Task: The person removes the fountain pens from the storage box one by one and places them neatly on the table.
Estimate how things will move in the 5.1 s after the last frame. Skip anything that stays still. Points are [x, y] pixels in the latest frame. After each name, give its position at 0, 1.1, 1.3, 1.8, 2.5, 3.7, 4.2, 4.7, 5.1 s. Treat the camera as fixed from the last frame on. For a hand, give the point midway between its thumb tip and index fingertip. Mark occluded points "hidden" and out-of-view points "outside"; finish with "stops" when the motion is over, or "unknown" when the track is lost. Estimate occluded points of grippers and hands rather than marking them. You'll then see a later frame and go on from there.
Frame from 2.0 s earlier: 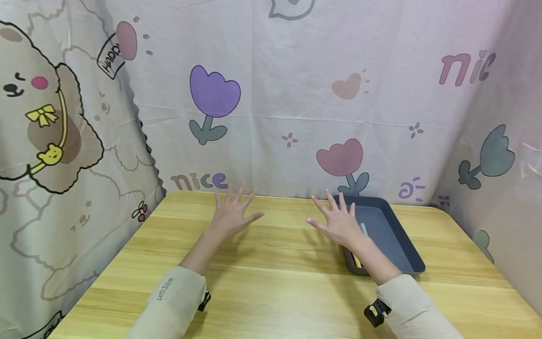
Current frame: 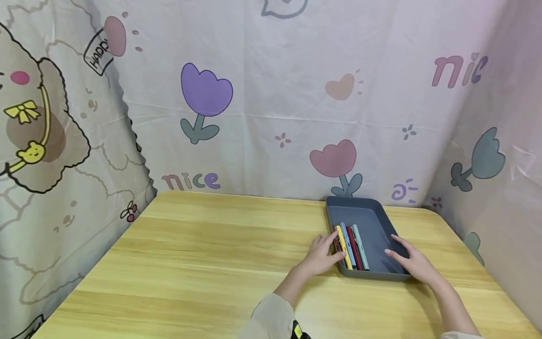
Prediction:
dark gray storage tray: [367, 238] [348, 238] [342, 238] [333, 238] [320, 239] [296, 241] [285, 242] [279, 241] [272, 241]
left hand: [338, 244] [316, 240] [311, 241] [300, 240] [287, 243] [260, 245] [250, 244] [245, 237] [238, 237]
right hand: [388, 246] [368, 246] [363, 246] [354, 246] [342, 246] [317, 246] [306, 246] [300, 246] [293, 246]

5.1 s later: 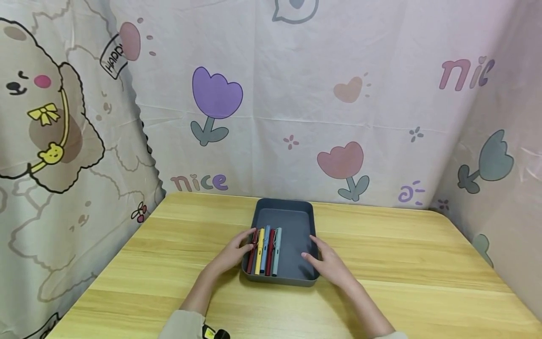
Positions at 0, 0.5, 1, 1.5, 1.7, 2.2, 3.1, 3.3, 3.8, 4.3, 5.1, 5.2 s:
dark gray storage tray: [282, 241] [273, 241] [268, 241] [262, 241] [259, 240] [254, 240] stops
pale green fountain pen: [277, 250] [277, 250] [277, 250] [277, 250] [277, 250] [277, 250] [277, 250] [277, 250] [277, 250] [277, 250] [244, 247] [245, 247]
left hand: [247, 238] [238, 238] [232, 237] [226, 236] [224, 236] [219, 235] [219, 233] unknown

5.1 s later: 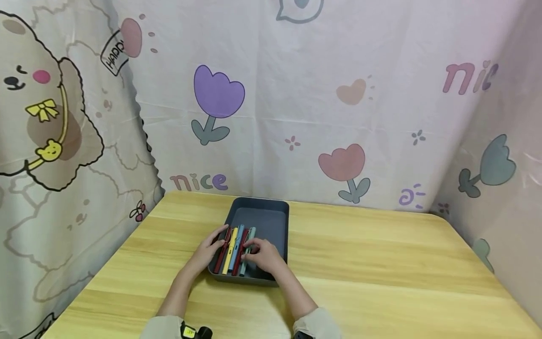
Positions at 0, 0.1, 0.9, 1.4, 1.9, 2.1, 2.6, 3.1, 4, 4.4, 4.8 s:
pale green fountain pen: [248, 250] [248, 251] [251, 250] [253, 248] [253, 247] [253, 245] [259, 239] [281, 235] [303, 239] [304, 245] [303, 248]
right hand: [236, 255] [236, 256] [239, 257] [243, 254] [244, 250] [244, 248] [252, 243] [273, 237] [296, 242] [297, 248] [296, 252]

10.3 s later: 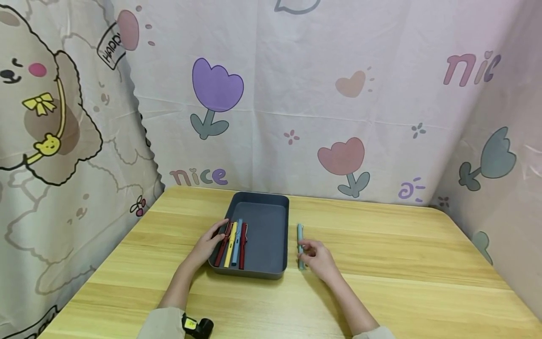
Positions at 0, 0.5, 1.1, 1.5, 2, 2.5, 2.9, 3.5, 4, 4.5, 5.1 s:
right hand: [293, 253] [294, 252] [295, 245] [273, 243] [245, 245] [235, 252] [234, 252] [234, 255] [235, 255] [238, 252] [239, 250]

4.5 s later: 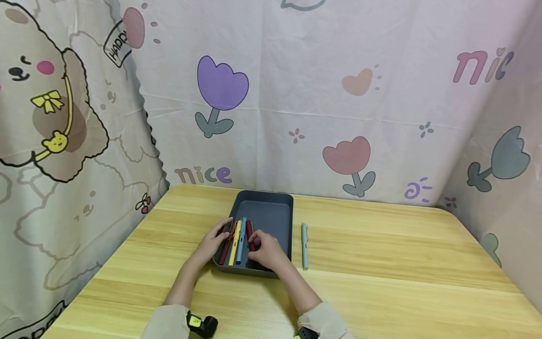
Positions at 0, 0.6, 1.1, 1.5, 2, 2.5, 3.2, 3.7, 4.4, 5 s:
red fountain pen: [252, 241] [251, 240] [251, 240] [251, 241] [253, 238] [263, 236] [290, 237] [306, 239] [316, 241] [318, 244]
right hand: [242, 251] [243, 249] [240, 248] [240, 248] [243, 243] [254, 242] [281, 243] [297, 244] [307, 246] [309, 249]

